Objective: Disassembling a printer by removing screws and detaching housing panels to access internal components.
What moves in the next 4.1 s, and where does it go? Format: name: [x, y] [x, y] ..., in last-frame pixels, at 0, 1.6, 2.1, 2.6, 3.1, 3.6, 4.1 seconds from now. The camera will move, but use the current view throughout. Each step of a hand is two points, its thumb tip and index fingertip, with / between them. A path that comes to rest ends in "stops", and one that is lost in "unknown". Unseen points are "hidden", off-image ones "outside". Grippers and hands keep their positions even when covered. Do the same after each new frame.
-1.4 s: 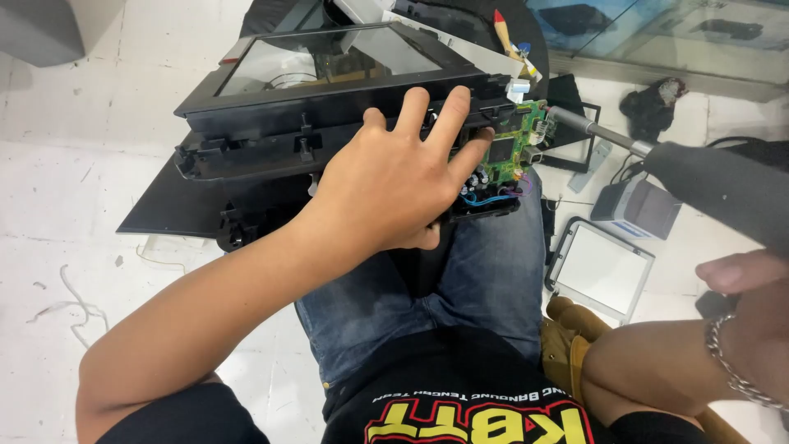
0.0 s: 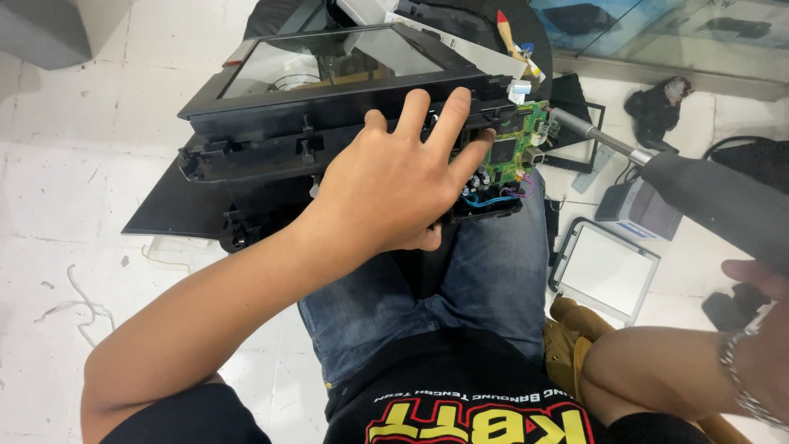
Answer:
black printer with scanner glass: [343, 131] [342, 136] [357, 134] [365, 141] [371, 129] [354, 149] [351, 164]
black-handled screwdriver: hidden hidden [676, 222] [698, 277] [556, 207] [517, 207] [515, 213]
left hand: [427, 229]/[480, 132] [426, 228]/[477, 136] [432, 236]/[482, 161] [410, 247]/[464, 212] [435, 226]/[475, 213] [432, 240]/[468, 236] [429, 244]/[460, 243]

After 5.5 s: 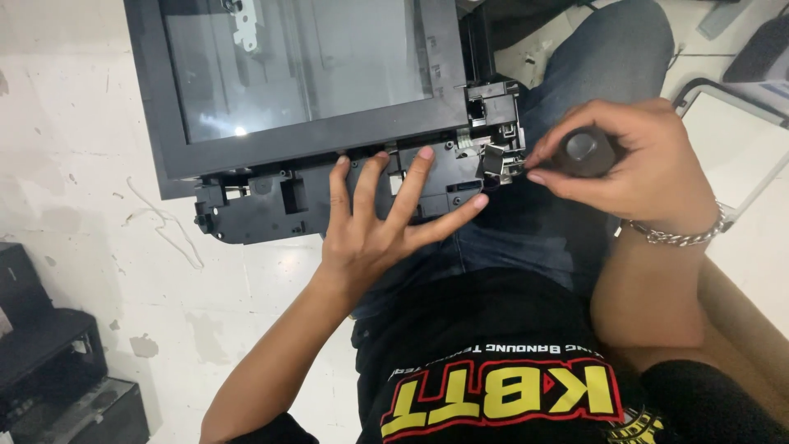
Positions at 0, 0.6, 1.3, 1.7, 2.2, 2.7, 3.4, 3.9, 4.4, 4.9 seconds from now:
black printer with scanner glass: [314, 92] [319, 93] [309, 105] [298, 162] [267, 232] [271, 250] [237, 232] hidden hidden outside
black-handled screwdriver: [579, 153] [569, 154] [559, 147] [535, 154] [517, 161] [518, 161] [509, 159] [597, 32] outside outside
left hand: [429, 175]/[481, 199] [422, 173]/[482, 198] [437, 185]/[481, 197] [428, 194]/[469, 204] [450, 232]/[437, 194] [446, 158]/[443, 147] [453, 171]/[438, 174] [304, 193]/[285, 186] [279, 201]/[266, 179] [297, 194]/[269, 172]
right hand: [525, 180]/[544, 155] [518, 178]/[532, 152] [518, 172]/[528, 145] [504, 176]/[510, 154] [491, 188]/[491, 164] [488, 189]/[490, 166] [482, 181]/[483, 153] outside/[629, 0] outside outside

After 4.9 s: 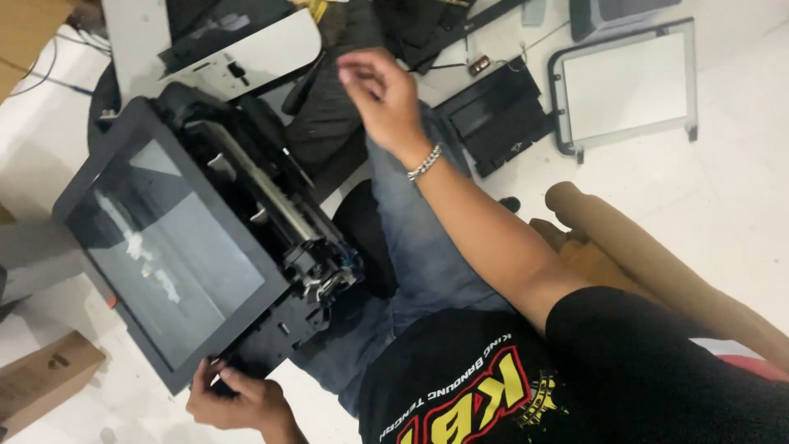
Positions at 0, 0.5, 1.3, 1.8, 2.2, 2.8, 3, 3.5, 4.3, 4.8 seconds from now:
black printer with scanner glass: [197, 247] [233, 207] [130, 277] [90, 354] [126, 350] [115, 383] outside stops
black plastic paper tray panel: [496, 115] [500, 116] [525, 83] [441, 14] [249, 138] [253, 160] [248, 175] [202, 259] [201, 305] [208, 310]
left hand: [219, 372]/[202, 364] [216, 320]/[201, 316] [229, 375]/[209, 371] [176, 396]/[152, 401] [188, 373]/[185, 374] [188, 380]/[162, 398] [182, 383]/[128, 406] [207, 347]/[176, 332] [231, 380]/[197, 366] [258, 377]/[203, 357]
right hand: [342, 75]/[340, 64] [503, 162]/[510, 165] [510, 92]/[512, 83] [482, 62]/[501, 24] [340, 133]/[312, 114] [330, 125]/[317, 123] [323, 148]/[313, 135] [303, 231]/[289, 191] [288, 287]/[273, 254] [279, 297]/[263, 275]

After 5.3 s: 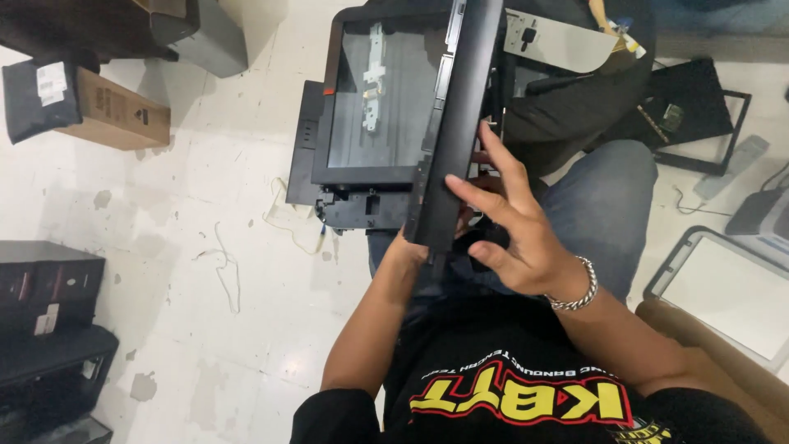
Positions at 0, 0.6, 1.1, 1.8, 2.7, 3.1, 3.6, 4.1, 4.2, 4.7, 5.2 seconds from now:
black printer with scanner glass: [388, 113] [388, 113] [388, 113] [425, 110] [424, 116] [425, 118] [422, 121] [418, 122] [418, 121] [416, 117] [411, 120]
black plastic paper tray panel: [459, 123] [512, 183] [572, 112] [508, 112] [518, 121] [526, 124] [520, 122] [636, 119] [632, 123] [615, 130] [574, 145]
left hand: [445, 169]/[461, 169] [479, 251]/[497, 270] [428, 151]/[443, 132] [360, 162]/[330, 144] [345, 165]/[322, 149] [347, 165]/[324, 149] stops
right hand: [476, 247]/[456, 177] [534, 206]/[544, 104] [600, 99]/[542, 112] [525, 119]/[502, 151] [529, 111]/[493, 131] [544, 111]/[500, 124] [547, 108]/[517, 111] [580, 106]/[541, 116] [591, 107]/[548, 117] [642, 90]/[575, 102] [644, 69]/[566, 88]

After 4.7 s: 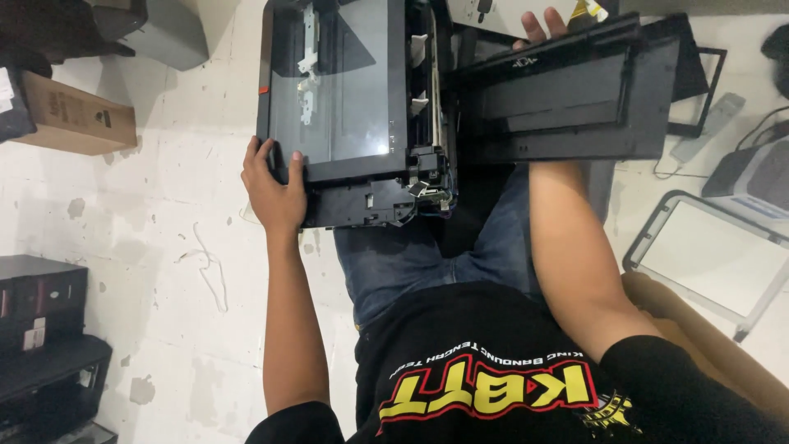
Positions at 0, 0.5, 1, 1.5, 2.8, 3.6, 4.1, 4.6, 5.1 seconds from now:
black printer with scanner glass: [351, 101] [350, 102] [340, 108] [341, 82] [342, 95] [452, 144] [399, 161] [493, 122] [463, 131]
black plastic paper tray panel: [565, 99] [521, 118] [451, 93] [433, 64] [459, 93] [623, 106] [606, 117] [584, 130] [558, 146]
left hand: [298, 156]/[272, 143] [299, 155]/[276, 140] [293, 156]/[273, 142] [285, 153]/[267, 139] [290, 139]/[285, 149] [328, 229]/[321, 211] [321, 203]/[318, 170] [394, 158]/[393, 146] [412, 152]/[405, 149]
right hand: [589, 53]/[522, 71] [583, 30]/[508, 57] [494, 43]/[456, 73] outside/[435, 3] outside/[481, 1] [645, 5]/[608, 46] unknown

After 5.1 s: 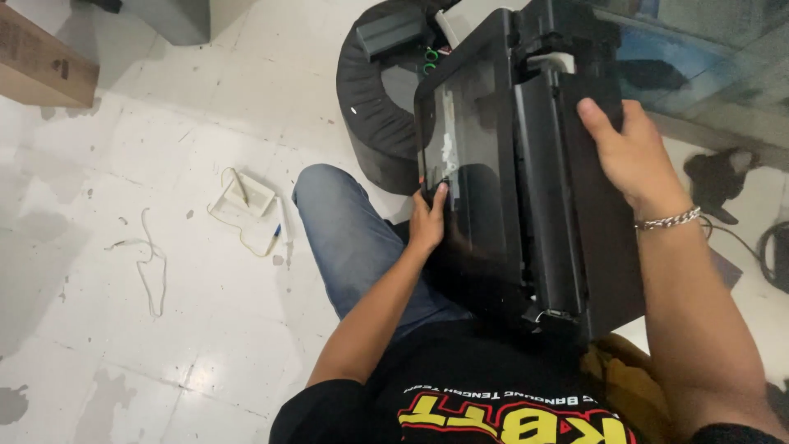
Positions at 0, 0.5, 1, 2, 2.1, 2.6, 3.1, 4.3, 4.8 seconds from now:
black printer with scanner glass: [505, 179] [491, 166] [501, 150] [486, 51] stops
black plastic paper tray panel: [598, 210] [550, 209] [525, 207] [509, 212] [509, 211] [503, 202] [510, 211] [513, 197] [521, 202]
left hand: [441, 186]/[425, 182] [427, 181]/[432, 180] [453, 183]/[428, 140] [461, 158]/[412, 116] [462, 158]/[413, 114] [451, 154]/[403, 110] [480, 161]/[397, 97] [447, 125]/[443, 106] [448, 127]/[424, 141]
right hand: [587, 100]/[619, 103] [540, 118]/[597, 58] [520, 122]/[570, 71] [551, 162]/[564, 143] [555, 161]/[566, 143] [547, 166]/[562, 142] [532, 182]/[564, 146] [545, 153]/[586, 88] [553, 161]/[612, 82]

